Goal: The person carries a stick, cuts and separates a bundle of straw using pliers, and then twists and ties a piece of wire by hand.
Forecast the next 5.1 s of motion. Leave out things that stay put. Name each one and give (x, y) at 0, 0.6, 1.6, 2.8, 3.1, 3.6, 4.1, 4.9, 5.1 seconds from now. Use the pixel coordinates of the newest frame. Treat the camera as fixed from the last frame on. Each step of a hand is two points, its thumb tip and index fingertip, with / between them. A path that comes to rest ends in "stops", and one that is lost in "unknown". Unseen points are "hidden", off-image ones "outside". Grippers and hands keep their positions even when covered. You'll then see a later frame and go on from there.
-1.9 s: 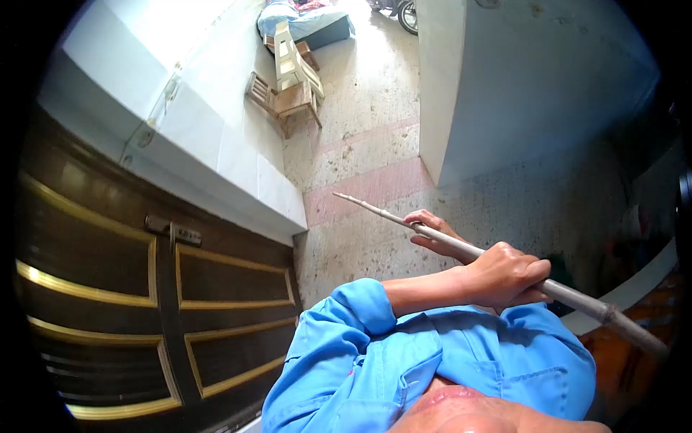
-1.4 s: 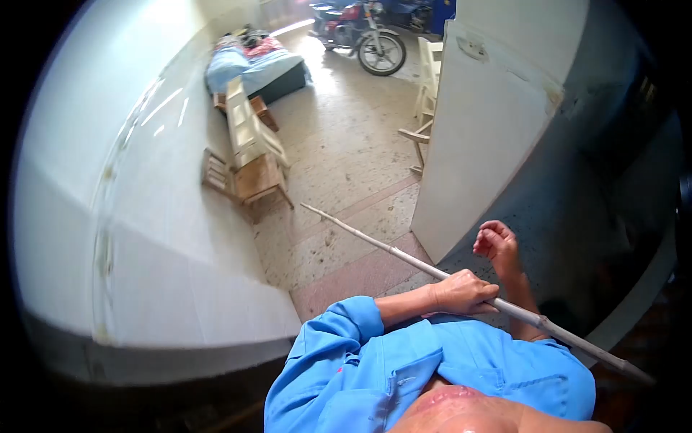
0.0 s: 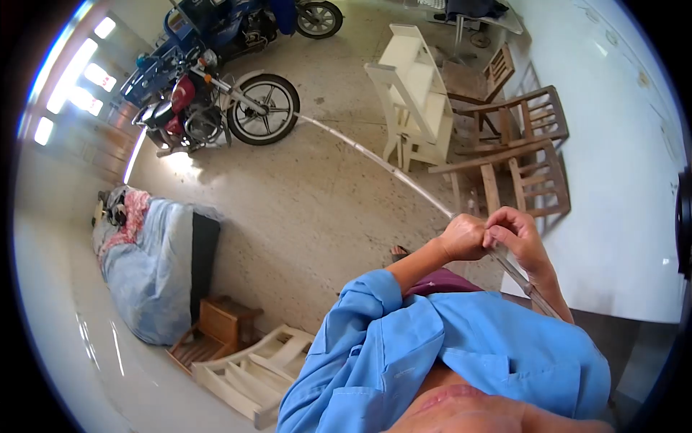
straw broom with long bamboo handle: (506, 264) (375, 95) (361, 6) outside outside outside outside outside outside
left hand: (487, 243)/(480, 242) (382, 101)/(377, 98) (367, 14)/(365, 11) outside outside outside outside stops
right hand: (493, 229)/(489, 228) (357, 63)/(356, 65) outside outside outside outside outside outside outside

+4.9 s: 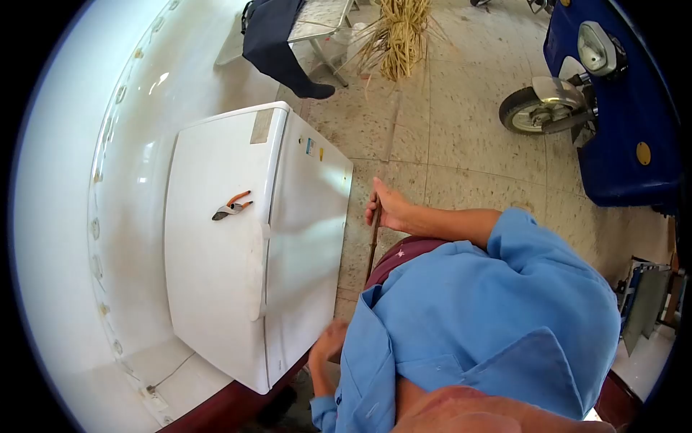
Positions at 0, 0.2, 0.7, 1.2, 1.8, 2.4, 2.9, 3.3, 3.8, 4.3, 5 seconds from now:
straw broom with long bamboo handle: (376, 222) (383, 223) (401, 146) (403, 141) (419, 109) (407, 125) (426, 165) (414, 122) (344, 104) (312, 116) (327, 133)
small curved metal sickle blade: (230, 210) (230, 210) (230, 210) (230, 210) (230, 210) (230, 210) (230, 210) (230, 210) (230, 210) (229, 233) (230, 236)
left hand: (345, 327)/(346, 327) (354, 207)/(360, 207) (403, 177)/(400, 186) (403, 185)/(397, 193) (416, 191)/(409, 198) (386, 141)/(401, 139) (407, 134)/(423, 115) (420, 133)/(390, 107) (364, 136)/(349, 121) (334, 166)/(335, 143) (332, 177)/(335, 159)
right hand: (375, 177)/(372, 198) (381, 188)/(377, 209) (461, 105)/(453, 112) (400, 66)/(399, 72) (423, 10)/(416, 14) (419, 68)/(400, 74) (435, 124)/(422, 126) (438, 119)/(429, 114) (239, 208)/(237, 202) (236, 230)/(234, 226) (243, 214)/(237, 199)

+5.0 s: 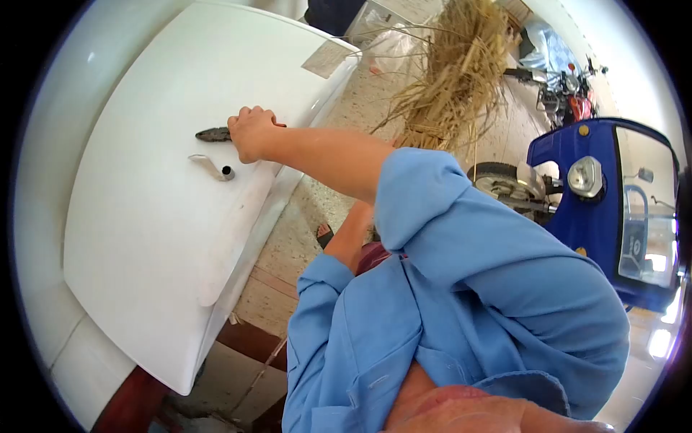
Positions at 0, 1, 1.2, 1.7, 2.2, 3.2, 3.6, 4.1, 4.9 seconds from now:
straw broom with long bamboo handle: (427, 124) (420, 153) (426, 156) (430, 147) (443, 157) (452, 155) (449, 173) (438, 195) (427, 181)
orange-handled pliers: (229, 133) (502, 150) (499, 145) (498, 151) (501, 166) (499, 184) (504, 210) (506, 216) (492, 205)
left hand: (410, 166)/(408, 148) (412, 148)/(418, 154) (418, 154)/(423, 158) (436, 158)/(425, 154) (450, 176)/(434, 147) (455, 169)/(439, 138) (452, 190)/(446, 158) (442, 224)/(434, 191) (432, 206)/(430, 191)
right hand: (243, 145)/(241, 122) (512, 165)/(503, 142) (506, 152)/(505, 130) (510, 160)/(509, 137) (504, 174)/(504, 162) (503, 195)/(503, 189) (501, 227)/(504, 225) (505, 235)/(506, 233) (494, 224)/(485, 220)

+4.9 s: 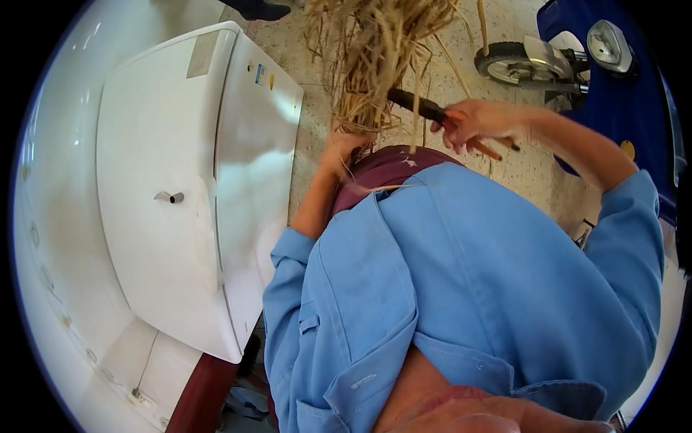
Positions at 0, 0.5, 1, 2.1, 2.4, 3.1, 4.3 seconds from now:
straw broom with long bamboo handle: (360, 108) (358, 100) (396, 100) (383, 117) (382, 110) (380, 113) (373, 107)
orange-handled pliers: (441, 116) (436, 92) (464, 120) (474, 129) (475, 131) (460, 114) (405, 70)
left hand: (375, 136)/(372, 117) (367, 132)/(371, 127) (395, 134)/(381, 103) (376, 151)/(370, 137) (376, 146)/(368, 138) (378, 137)/(374, 144) (366, 103)/(358, 102)
right hand: (455, 143)/(446, 138) (466, 110)/(466, 100) (474, 139)/(475, 134) (480, 152)/(474, 141) (477, 154)/(469, 144) (461, 131)/(458, 128) (406, 77)/(414, 75)

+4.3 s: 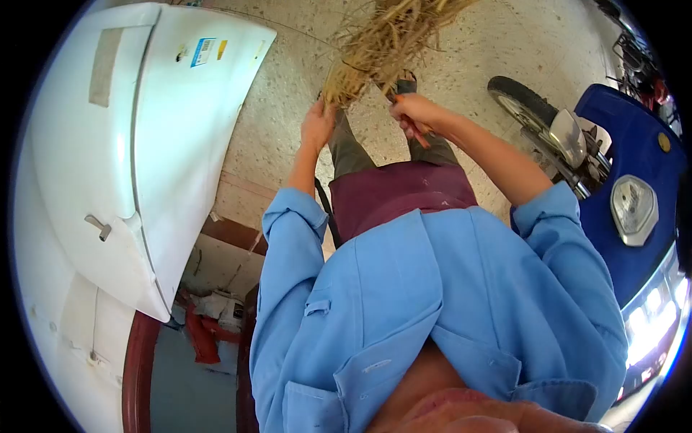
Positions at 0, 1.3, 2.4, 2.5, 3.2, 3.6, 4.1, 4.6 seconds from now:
straw broom with long bamboo handle: (348, 81) (357, 30) stops
orange-handled pliers: (396, 102) (389, 64) (406, 44) (395, 37) (379, 46) (372, 41) (368, 30) (369, 24)
left hand: (332, 106)/(324, 97) (412, 159)/(404, 148) (382, 100)/(380, 91) (377, 98)/(376, 89) (395, 64)/(389, 56) (390, 62)/(384, 56) (386, 59)/(382, 54) (364, 46)/(360, 43)
right hand: (392, 111)/(402, 115) (389, 69)/(388, 77) (401, 55)/(405, 60) (391, 47)/(398, 52) (384, 52)/(391, 58) (377, 44)/(382, 43) (375, 38)/(371, 33) (370, 38)/(367, 33)

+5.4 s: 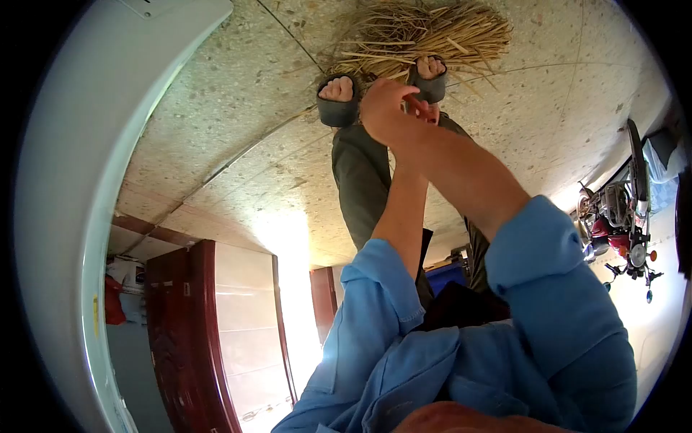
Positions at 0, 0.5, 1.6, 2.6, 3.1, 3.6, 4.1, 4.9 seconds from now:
orange-handled pliers: (411, 101) (398, 101) (381, 93) (388, 114) (379, 95) (408, 57) (376, 82) (369, 95)
left hand: (410, 102)/(420, 90) (412, 116)/(420, 114) (383, 106)/(384, 95) (367, 102)/(374, 100) (371, 76)/(383, 64) (396, 207)/(390, 187) (404, 241)/(400, 228) (407, 233)/(405, 222)
right hand: (393, 116)/(390, 95) (404, 115)/(410, 115) (405, 98)/(410, 95) (385, 102)/(385, 102) (389, 89)/(390, 90) (404, 87)/(405, 79) (386, 103)/(391, 99) (353, 120)/(361, 119)

